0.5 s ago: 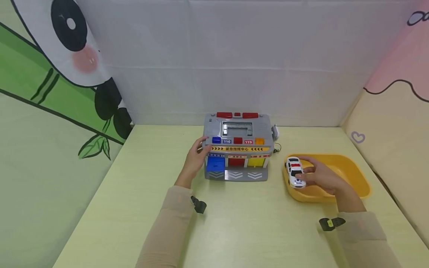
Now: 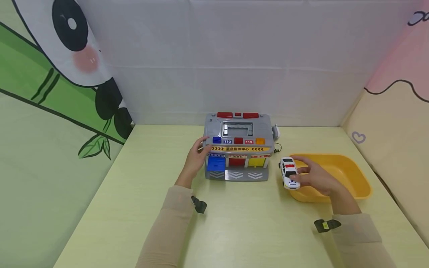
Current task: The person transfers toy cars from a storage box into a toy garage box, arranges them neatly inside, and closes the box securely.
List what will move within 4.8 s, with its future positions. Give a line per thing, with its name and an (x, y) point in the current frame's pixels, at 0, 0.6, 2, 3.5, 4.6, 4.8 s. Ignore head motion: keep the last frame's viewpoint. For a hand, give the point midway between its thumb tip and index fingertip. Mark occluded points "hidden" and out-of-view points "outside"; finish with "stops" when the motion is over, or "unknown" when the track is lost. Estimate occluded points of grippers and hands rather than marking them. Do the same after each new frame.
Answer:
white toy police car: (289, 173) (280, 174) (257, 180) (228, 181) (217, 181) (216, 180)
right hand: (284, 167) (276, 168) (253, 173) (224, 175) (214, 172) (213, 172)

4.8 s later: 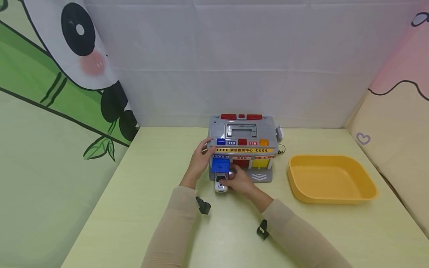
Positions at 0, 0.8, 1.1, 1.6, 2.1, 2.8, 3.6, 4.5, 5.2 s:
right hand: (218, 173) (219, 172) (221, 175) (220, 176) (220, 174) (218, 172) (222, 170) (226, 160) (224, 155)

